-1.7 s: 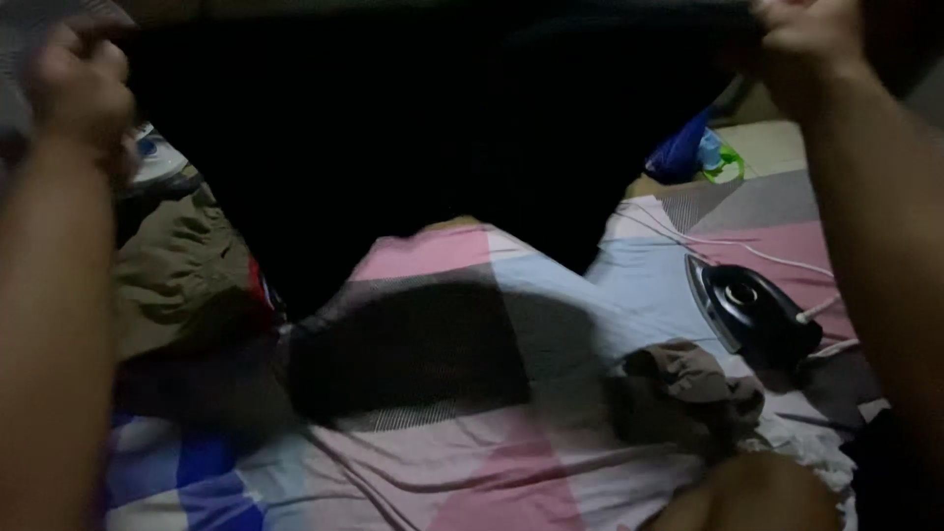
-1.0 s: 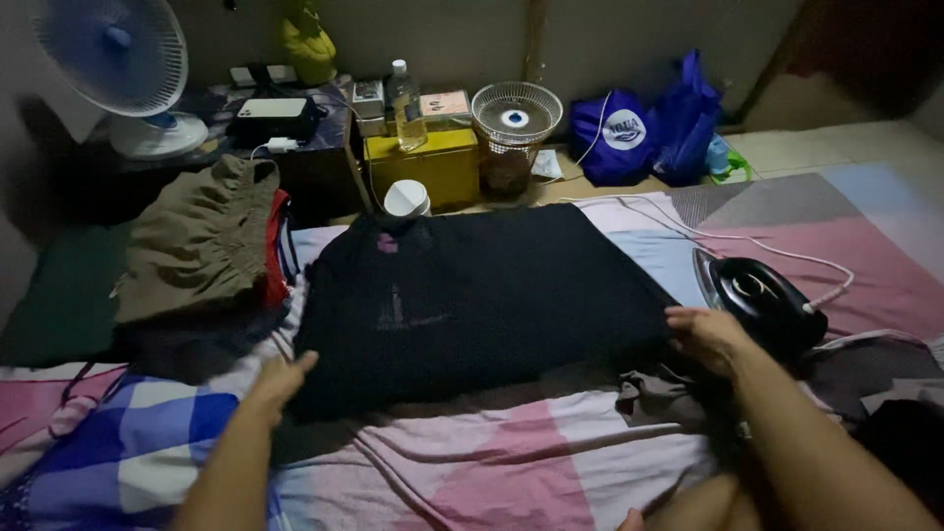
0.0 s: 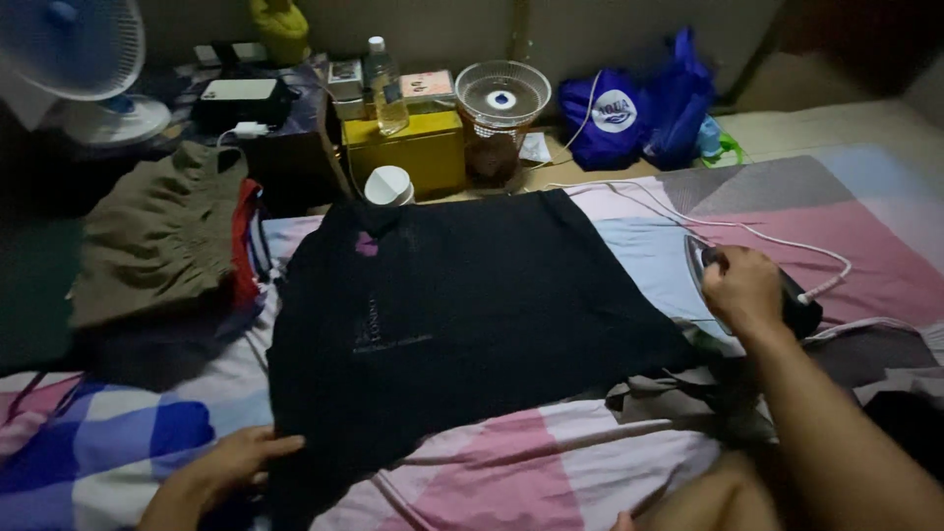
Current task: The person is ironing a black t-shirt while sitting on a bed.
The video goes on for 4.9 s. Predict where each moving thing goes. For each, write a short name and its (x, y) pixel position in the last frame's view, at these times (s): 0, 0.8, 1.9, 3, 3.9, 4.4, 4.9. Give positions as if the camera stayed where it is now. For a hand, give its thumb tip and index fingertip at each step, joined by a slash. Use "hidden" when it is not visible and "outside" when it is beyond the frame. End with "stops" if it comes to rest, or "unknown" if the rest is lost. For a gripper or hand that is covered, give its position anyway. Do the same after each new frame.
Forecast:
black clothes iron: (752, 295) (721, 232) stops
crumpled grey-brown cloth: (676, 395) (676, 395) (676, 395) (676, 395) (717, 384) (834, 384) hidden
left hand: (298, 433)/(296, 447) (310, 442)/(307, 453) (358, 406)/(337, 393) (298, 445)/(273, 415) (372, 424)/(354, 385) (413, 432)/(381, 381) (402, 423)/(368, 379)
right hand: (705, 280)/(704, 271) (710, 259)/(717, 250) (657, 269)/(697, 266) (377, 419)/(392, 427) (608, 358)/(635, 334) (855, 357)/(841, 362) (780, 340)/(777, 340)

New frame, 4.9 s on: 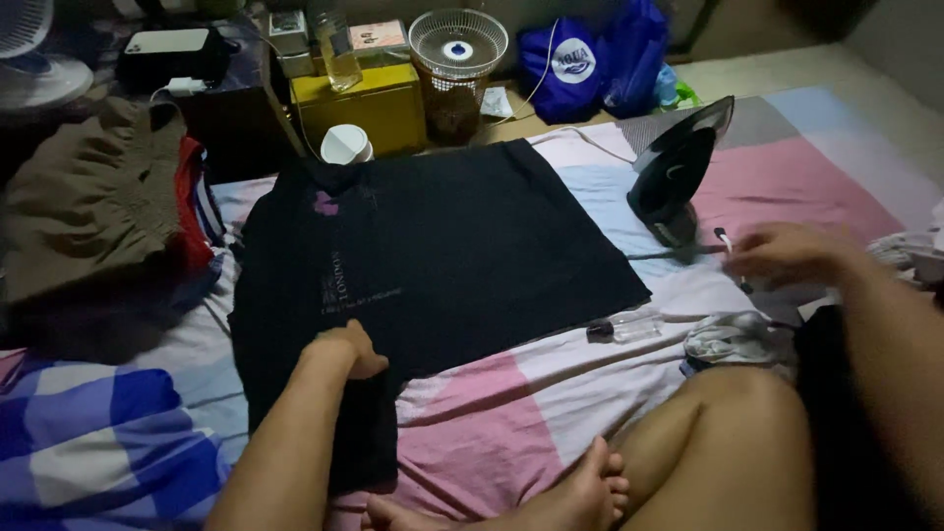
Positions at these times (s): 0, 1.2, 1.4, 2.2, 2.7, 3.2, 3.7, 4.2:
black t-shirt: (420, 268) (420, 268) (420, 268) (444, 246) (440, 248) (442, 254) (434, 249) (419, 264)
small clear spray bottle: (625, 326) (521, 209) (537, 177) (575, 146) (588, 126) (585, 185) (532, 206) (570, 221)
left hand: (383, 364)/(345, 326) (357, 257)/(327, 235) (345, 221)/(313, 201) (268, 156)/(257, 162) (289, 184)/(260, 197) (290, 217)/(266, 199) (386, 288)/(362, 263) (276, 319)/(236, 339)
right hand: (733, 261)/(730, 263) (502, 211)/(518, 198) (520, 170)/(533, 159) (557, 140)/(569, 136) (566, 119)/(581, 115) (558, 188)/(577, 168) (534, 164)/(519, 170) (556, 198)/(551, 196)

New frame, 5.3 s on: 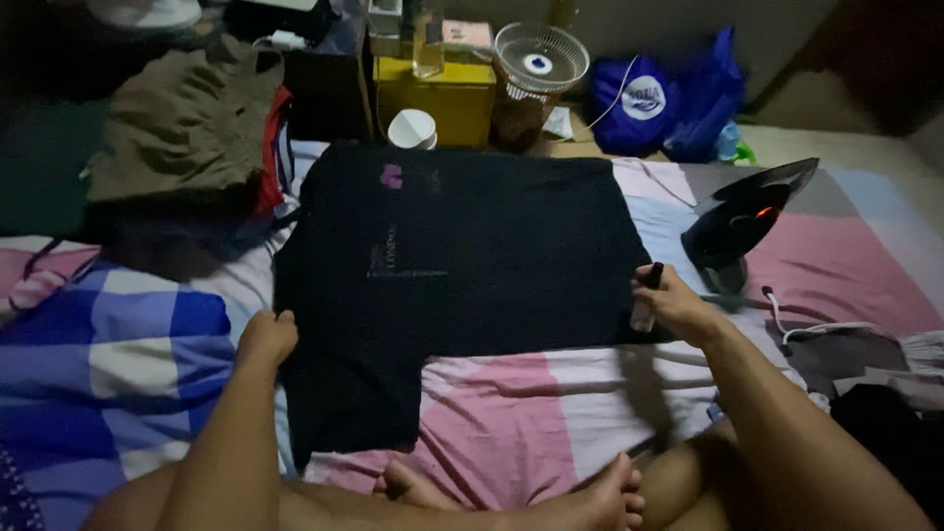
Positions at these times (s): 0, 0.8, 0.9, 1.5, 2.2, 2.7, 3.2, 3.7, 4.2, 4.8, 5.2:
small clear spray bottle: (646, 299) (651, 300) (655, 300) (692, 311) (670, 314) (625, 322) (571, 324) (505, 317) (417, 314) (388, 368) (442, 395)
left hand: (288, 310)/(276, 319) (397, 306)/(369, 270) (398, 307)/(370, 270) (399, 305)/(368, 269) (398, 304)/(367, 270) (394, 306)/(365, 272) (299, 290)/(252, 297) (290, 301)/(288, 314) (282, 294)/(296, 309) (272, 290)/(292, 309) (287, 291)/(298, 309)
right hand: (634, 281)/(637, 274) (645, 255)/(639, 303) (651, 256)/(645, 301) (684, 272)/(688, 313) (661, 276)/(666, 322) (611, 279)/(621, 316) (558, 284)/(566, 321) (487, 284)/(496, 320) (398, 279)/(422, 317) (367, 347)/(399, 372) (417, 382)/(443, 406)

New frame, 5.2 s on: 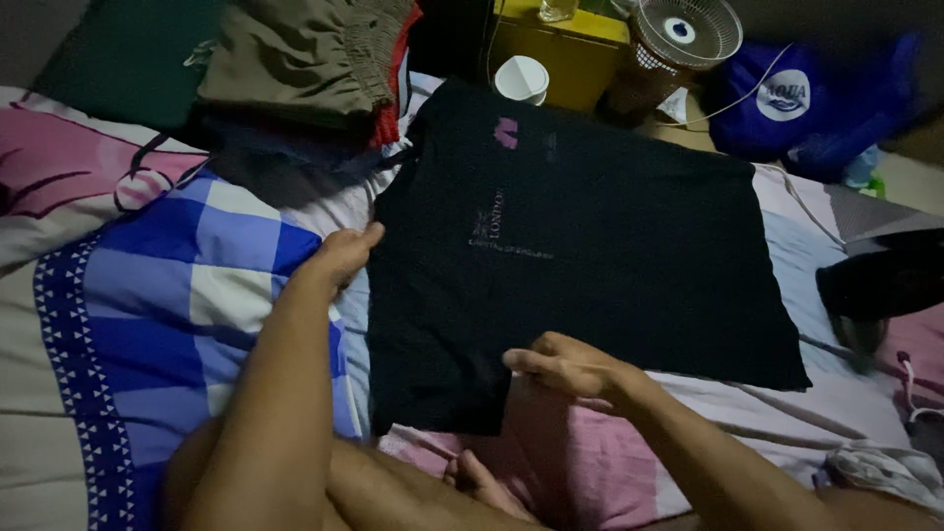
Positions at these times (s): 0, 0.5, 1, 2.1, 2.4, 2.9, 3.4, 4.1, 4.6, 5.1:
small clear spray bottle: (531, 378) (527, 304) (497, 225) (537, 206) (566, 216) (610, 231) (674, 245) (765, 287) (818, 381) (677, 357)
left hand: (375, 225)/(380, 247) (374, 239)/(376, 253) (362, 229)/(372, 245) (366, 215)/(376, 244) (433, 228)/(392, 204) (480, 248)/(448, 205) stops
right hand: (508, 358)/(528, 389) (511, 280)/(523, 320) (496, 191)/(493, 228) (529, 174)/(533, 190) (559, 176)/(566, 218) (605, 194)/(608, 233) (672, 208)/(670, 245) (780, 247)/(761, 285) (811, 343)/(824, 383) (666, 326)/(684, 365)

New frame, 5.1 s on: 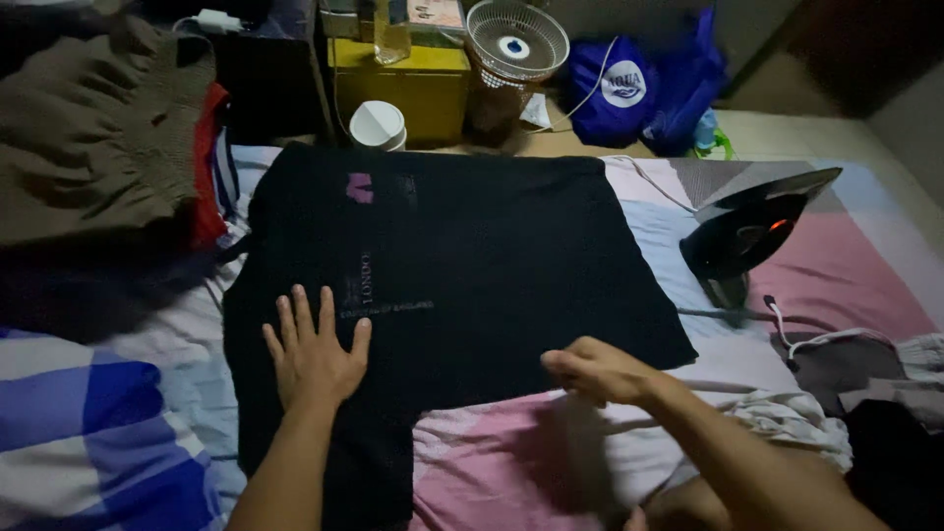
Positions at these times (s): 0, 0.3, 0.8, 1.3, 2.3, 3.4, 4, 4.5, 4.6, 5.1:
black clothes iron: (749, 230) (749, 230) (749, 230) (749, 230) (749, 230) (749, 230) (749, 230) (749, 230) (749, 228) (626, 336)
small clear spray bottle: (572, 381) (545, 306) (621, 217) (558, 190) (371, 197) (565, 227) (663, 290) (708, 306) (719, 309) (781, 330)
left hand: (362, 323)/(319, 286) (363, 323)/(320, 288) (366, 326)/(324, 290) (367, 323)/(325, 286) (364, 321)/(324, 286) (368, 324)/(328, 289) (363, 328)/(321, 299) (293, 325)/(243, 312) (271, 325)/(209, 325) (234, 349)/(208, 368)
right hand: (554, 352)/(581, 386) (533, 281)/(542, 311) (615, 185)/(614, 206) (554, 160)/(552, 178) (373, 167)/(367, 191) (557, 194)/(557, 220) (654, 253)/(654, 290) (707, 278)/(735, 287) (715, 258)/(739, 263) (600, 306)/(627, 299)

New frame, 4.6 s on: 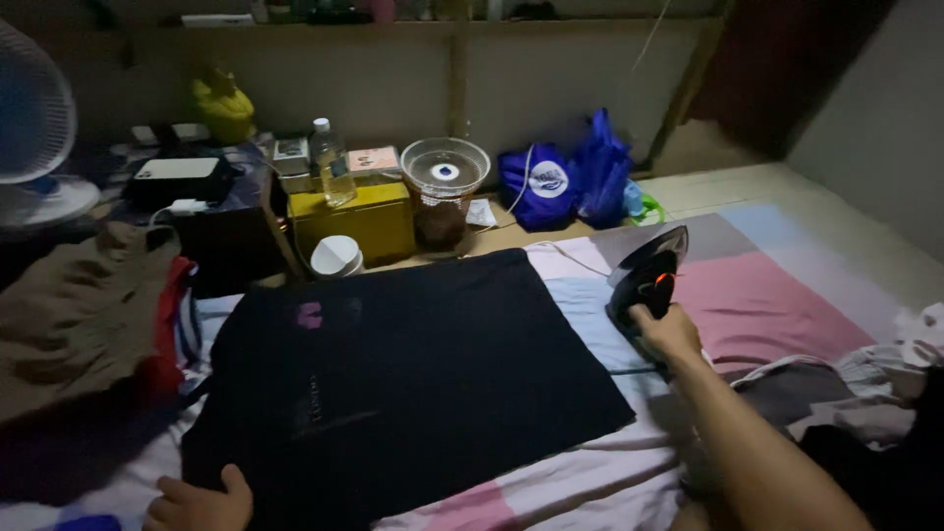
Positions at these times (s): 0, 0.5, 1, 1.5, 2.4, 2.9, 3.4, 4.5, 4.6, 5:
black clothes iron: (646, 285) (524, 416) (568, 368) (586, 368) (519, 330) (589, 375) (434, 414) (539, 307) (485, 320) (511, 273)
small clear spray bottle: (620, 370) (666, 383) (666, 383) (666, 383) (666, 383) (666, 383) (666, 383) hidden hidden hidden
left hand: (222, 457)/(159, 470) (173, 494)/(149, 518) (231, 471)/(215, 451) (337, 447)/(317, 409) (342, 445)/(322, 405) (341, 451)/(321, 410) (337, 450)/(319, 411) (440, 401)/(435, 377) (481, 421)/(481, 394) (506, 444)/(519, 408)
right hand: (630, 314)/(657, 314) (507, 388)/(541, 373) (537, 346)/(580, 351) (557, 348)/(603, 351) (503, 311)/(548, 312) (561, 353)/(609, 363) (422, 413)/(463, 390) (521, 284)/(563, 300) (477, 303)/(520, 304) (489, 256)/(532, 262)

